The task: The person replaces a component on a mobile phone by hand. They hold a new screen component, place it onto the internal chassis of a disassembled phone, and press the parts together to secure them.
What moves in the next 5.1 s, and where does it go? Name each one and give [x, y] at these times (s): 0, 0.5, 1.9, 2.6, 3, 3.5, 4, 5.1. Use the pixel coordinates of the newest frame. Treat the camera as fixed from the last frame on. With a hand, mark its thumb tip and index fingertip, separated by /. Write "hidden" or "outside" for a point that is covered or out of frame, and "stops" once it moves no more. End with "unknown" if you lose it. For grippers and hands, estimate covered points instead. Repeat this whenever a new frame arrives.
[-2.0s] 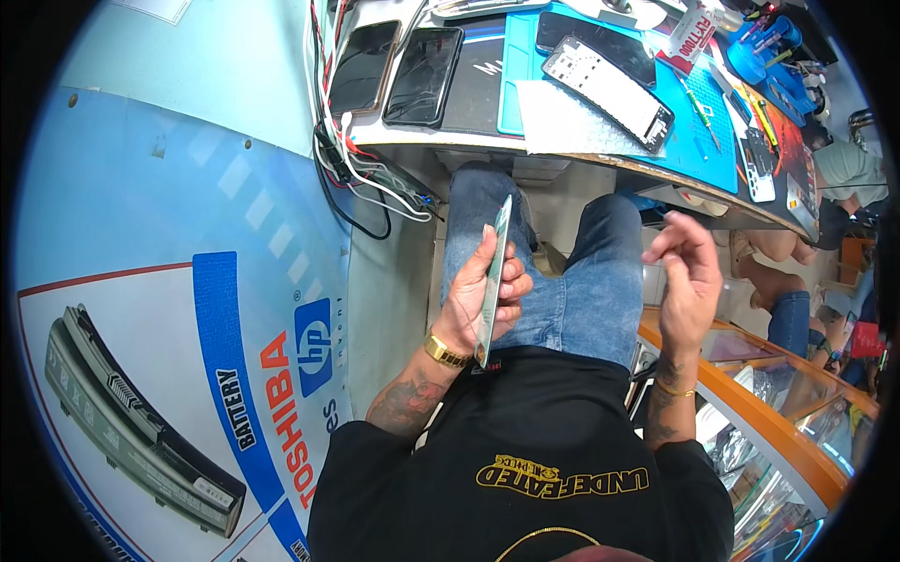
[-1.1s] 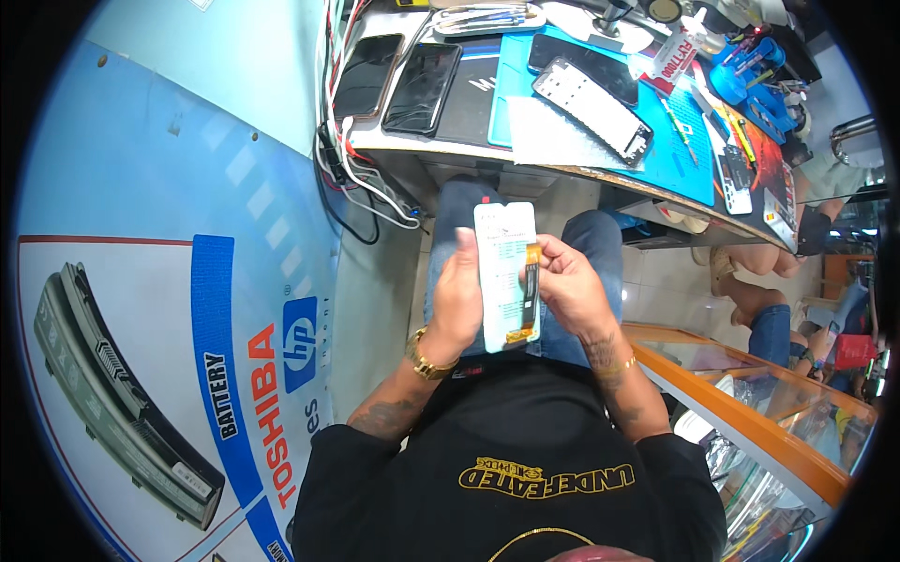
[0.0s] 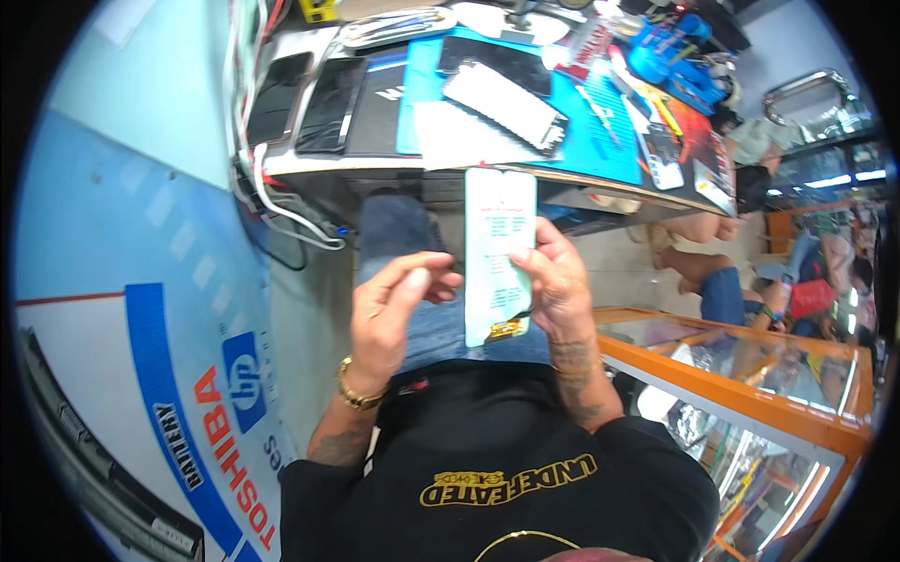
phone screen with mint-green backing and flex cable: [499, 256] [490, 267] [494, 273] [495, 271] [494, 273] [492, 274] [503, 266] [492, 261]
left hand: [418, 271]/[447, 266] [447, 285]/[458, 282] [397, 263]/[400, 268] [463, 282]/[469, 278] [455, 287]/[458, 286] [456, 284]/[454, 286] [281, 253]/[292, 265] [445, 268]/[455, 271]
right hand: [513, 249]/[508, 227] [503, 261]/[500, 239] [509, 264]/[500, 242] [510, 266]/[497, 245] [506, 270]/[504, 254] [507, 278]/[505, 266] [517, 262]/[509, 239] [501, 271]/[509, 257]

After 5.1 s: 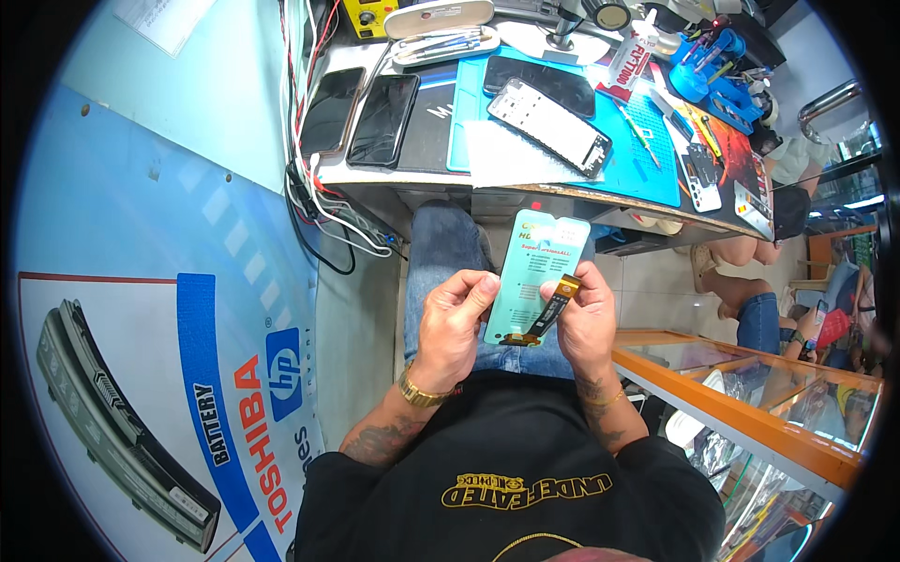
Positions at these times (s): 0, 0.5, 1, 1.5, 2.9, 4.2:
phone screen with mint-green backing and flex cable: [536, 277] [532, 290] [514, 301] [510, 302] [523, 273] [573, 266]
left hand: [490, 281]/[500, 283] [418, 241]/[426, 250] [481, 242]/[488, 239] [461, 233]/[465, 243] [477, 307]/[484, 321] [493, 310]/[493, 311]
right hand: [543, 287]/[551, 274] [545, 287]/[542, 268] [527, 302]/[528, 288] [521, 304]/[524, 291] [542, 266]/[542, 256] [591, 276]/[599, 262]

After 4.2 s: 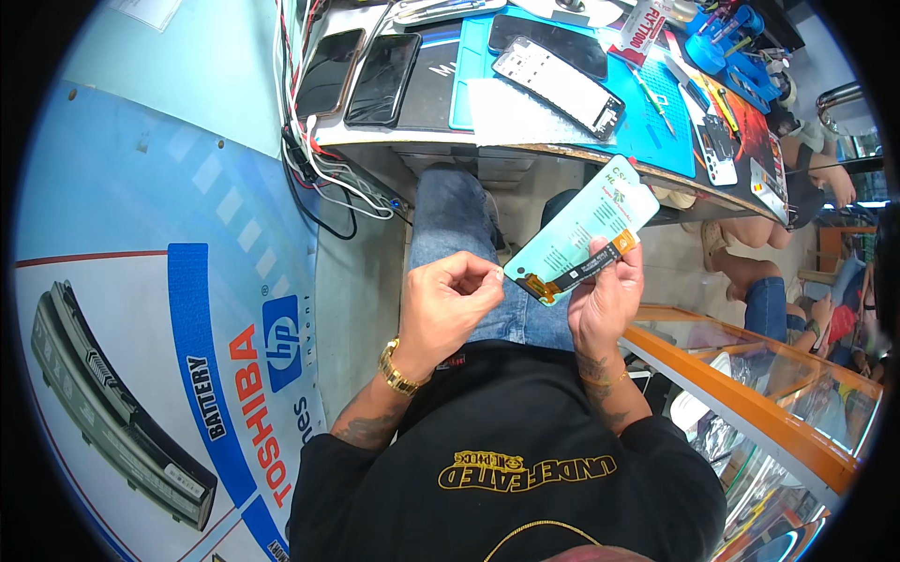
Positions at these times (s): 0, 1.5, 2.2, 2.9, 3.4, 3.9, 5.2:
phone screen with mint-green backing and flex cable: [582, 232] [597, 227] [609, 232] [619, 240] [604, 260] [552, 286] hidden
left hand: [497, 276]/[497, 277] [527, 269]/[532, 257] [534, 259]/[532, 261] [531, 265]/[530, 267] [531, 254]/[536, 272] [541, 266]/[542, 246] [481, 241]/[546, 232]
right hand: [601, 244]/[610, 229] [625, 232]/[622, 214] [634, 243]/[636, 229] [637, 250]/[648, 243] [624, 260]/[613, 246] [553, 284]/[554, 276] [443, 288]/[451, 217]

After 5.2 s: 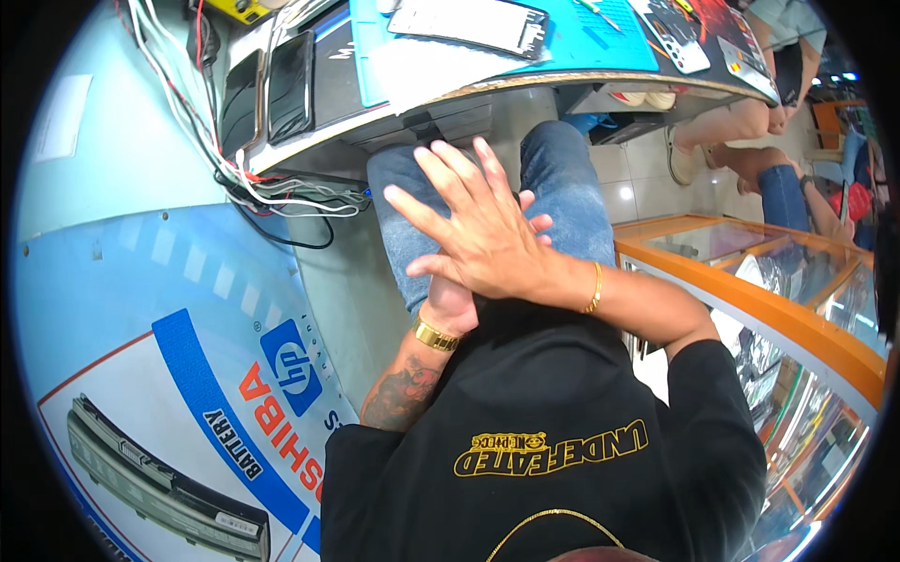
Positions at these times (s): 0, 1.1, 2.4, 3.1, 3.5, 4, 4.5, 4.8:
phone screen with mint-green backing and flex cable: hidden [500, 272] [487, 254] stops
phone screen with pale backing and taped flex cable: hidden [717, 353] [497, 202] [486, 172] [465, 151] [513, 107] [521, 28] [517, 22]
clear bubble wrap sleeve: hidden [722, 359] [489, 199] [473, 153] [443, 132] [394, 167] [480, 238] [493, 217]
left hand: [435, 210]/[510, 177] [480, 205]/[489, 203] [458, 254]/[415, 181] [471, 213]/[446, 142] [448, 208]/[417, 114] [408, 228]/[354, 155] [481, 270]/[459, 213] [497, 261]/[470, 192]
right hand: [415, 270]/[395, 196] [680, 352]/[723, 371] [503, 184]/[491, 172] [536, 159]/[527, 156] [515, 133]/[509, 141] [588, 84]/[578, 94] [596, 26]/[588, 33] [582, 20]/[578, 27]

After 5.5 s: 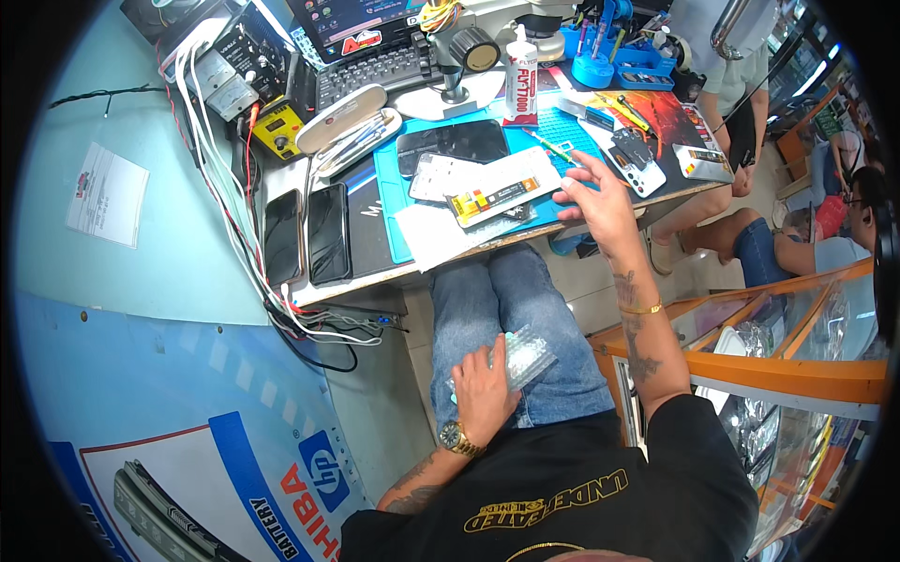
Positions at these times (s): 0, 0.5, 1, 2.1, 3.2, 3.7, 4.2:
phone screen with mint-green backing and flex cable: [509, 370] [520, 356] [508, 363] [552, 328] [531, 338] [519, 341] [519, 342]
clear bubble wrap sleeve: [512, 364] [528, 358] [502, 370] [521, 386] stops
left hand: [513, 391]/[501, 335] [516, 388]/[504, 327] [508, 393]/[473, 342] [517, 345]/[521, 330] [503, 347]/[516, 336] [495, 352]/[506, 341] [498, 353]/[510, 340]
right hand: [568, 180]/[573, 154] [537, 347]/[526, 341] [539, 330]/[525, 338] [698, 180]/[703, 170] [702, 156]/[703, 159] [673, 169]/[688, 158] [693, 161]/[694, 162]

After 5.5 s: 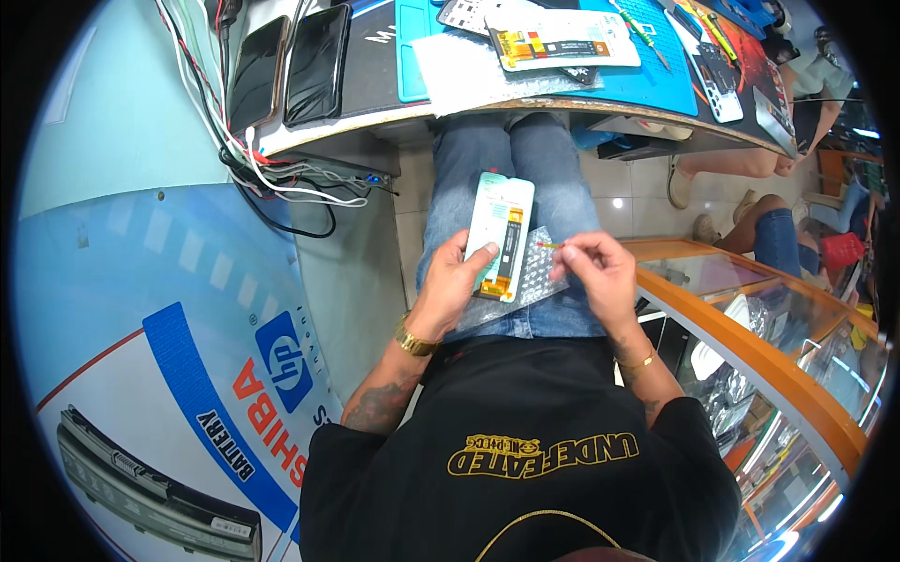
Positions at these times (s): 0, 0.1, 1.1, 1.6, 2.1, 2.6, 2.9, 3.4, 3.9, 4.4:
phone screen with mint-green backing and flex cable: [499, 237] [514, 239] [525, 227] [527, 237] stops
small yellow tape strip with red tab: [548, 246] [568, 214] [571, 216] [521, 249] stops
left hand: [497, 246]/[502, 234] [506, 249]/[514, 239] [494, 241]/[474, 202] [501, 251]/[479, 219] [501, 251]/[482, 219] [503, 251]/[483, 219] stops
right hand: [567, 250]/[562, 248] [586, 216]/[581, 211] [583, 235]/[589, 219] [539, 275]/[537, 260] [536, 275]/[536, 261] [535, 278]/[534, 262] [537, 283]/[531, 265] [539, 277]/[537, 263] [540, 271]/[539, 255] [534, 280]/[535, 267]

